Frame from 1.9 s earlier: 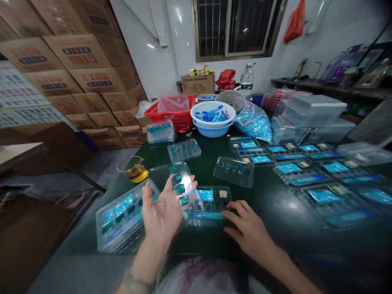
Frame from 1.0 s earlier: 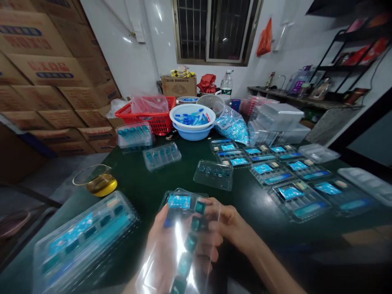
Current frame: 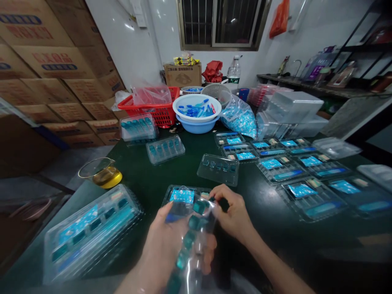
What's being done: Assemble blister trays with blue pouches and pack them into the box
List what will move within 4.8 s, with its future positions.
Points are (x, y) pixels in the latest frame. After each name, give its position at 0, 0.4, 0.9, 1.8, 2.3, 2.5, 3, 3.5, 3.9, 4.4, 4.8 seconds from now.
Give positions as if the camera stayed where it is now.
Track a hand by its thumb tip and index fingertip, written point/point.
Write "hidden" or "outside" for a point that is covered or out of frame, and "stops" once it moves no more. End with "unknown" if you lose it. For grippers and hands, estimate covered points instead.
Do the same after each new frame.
clear blister lid with teal pieces: (181, 245) (151, 213) (174, 191) (193, 204) (197, 185) (182, 175) (185, 185) (186, 204) (186, 204) (174, 198) (174, 197)
blister tray with blue pouch: (186, 206) (186, 206) (186, 206) (186, 206) (186, 206) (186, 206) (186, 206) (186, 206) (186, 206) (174, 200) (174, 199)
small teal piece: (211, 198) (232, 202) (233, 208) (231, 208) hidden hidden hidden hidden hidden hidden (225, 194)
left hand: (177, 202)/(206, 209) (132, 186)/(159, 184) (161, 173)/(185, 174) (195, 235)/(208, 193) (199, 206)/(196, 163) (196, 191)/(170, 151) (165, 187)/(155, 175) (187, 237)/(192, 196) (200, 234)/(202, 188) (193, 215)/(190, 181) (225, 196)/(225, 191)
right hand: (215, 204)/(216, 207) (236, 201)/(237, 204) (236, 205)/(236, 210) (235, 208)/(235, 211) (235, 199)/(237, 204) (237, 196)/(236, 196) (207, 199)/(202, 193) (201, 193)/(200, 185) (218, 189)/(214, 184) (233, 196)/(229, 188) (232, 199)/(227, 194)

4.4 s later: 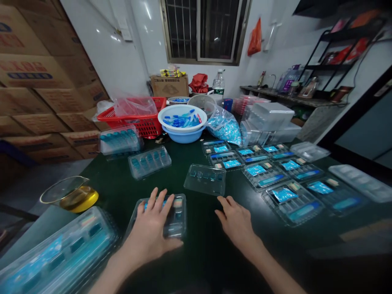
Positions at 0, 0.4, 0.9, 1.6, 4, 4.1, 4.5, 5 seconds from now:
small teal piece: hidden (212, 208) (205, 204) (201, 169) hidden hidden hidden hidden
clear blister lid with teal pieces: (205, 180) (205, 180) (205, 180) (205, 180) (205, 180) (210, 192) (220, 206) (237, 231)
left hand: (179, 234)/(176, 196) (211, 211)/(211, 204) (208, 209)/(206, 201) (200, 170)/(202, 167) (214, 170)/(216, 161) (198, 180)/(201, 166) (208, 227)/(220, 185) (234, 267)/(237, 205)
right hand: (221, 208)/(217, 200) (219, 213)/(214, 208) (208, 208)/(207, 206) (215, 194)/(212, 192) (223, 215)/(225, 212) (233, 218)/(229, 220) (248, 231)/(241, 238) (259, 260)/(264, 236)

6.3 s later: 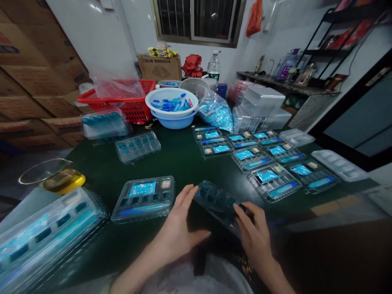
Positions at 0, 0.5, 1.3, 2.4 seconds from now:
clear blister lid with teal pieces: (222, 209) (218, 215) (200, 210) (209, 206)
left hand: (204, 228)/(197, 188) (190, 186)/(200, 196) unknown
right hand: (241, 219)/(235, 207) (238, 220)/(232, 214) (222, 220)/(212, 213) (232, 215)/(224, 208)

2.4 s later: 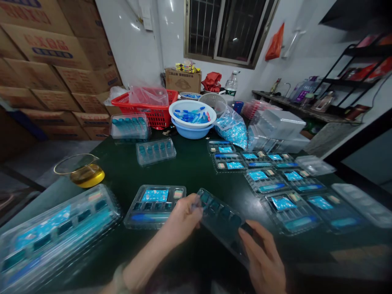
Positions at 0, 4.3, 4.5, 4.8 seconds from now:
clear blister lid with teal pieces: (225, 226) (230, 209) stops
left hand: (206, 206)/(208, 213) (153, 233)/(159, 226) (155, 233)/(156, 234) (155, 234)/(156, 246)

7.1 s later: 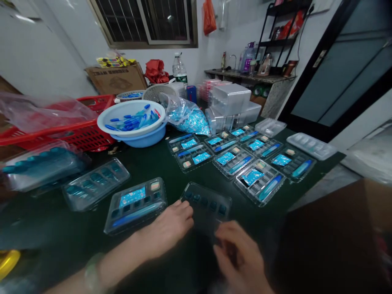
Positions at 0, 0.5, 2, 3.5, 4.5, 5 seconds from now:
small teal piece: hidden (231, 206) (223, 208) stops
clear blister lid with teal pieces: (205, 211) (185, 242) (183, 255) (99, 276) hidden hidden
left hand: (187, 224)/(185, 232) (173, 275)/(177, 292) outside outside/(94, 242) unknown
right hand: (220, 248)/(217, 236) (231, 208)/(227, 200) (218, 252)/(204, 251) unknown

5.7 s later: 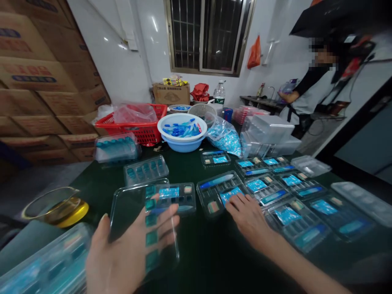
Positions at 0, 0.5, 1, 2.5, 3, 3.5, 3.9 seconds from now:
clear blister lid with teal pieces: (146, 229) (149, 224) (183, 251) (190, 241) stops
blister tray with blue pouch: (223, 193) (182, 260) (186, 258) (191, 243) stops
left hand: (118, 212)/(155, 203) (125, 228)/(161, 210) (201, 283)/(196, 227) (137, 192)/(141, 162) (143, 179)/(147, 161) (145, 180)/(148, 164) (147, 177)/(149, 169)
right hand: (236, 211)/(227, 210) (181, 293)/(175, 288) (223, 292)/(211, 287) unknown

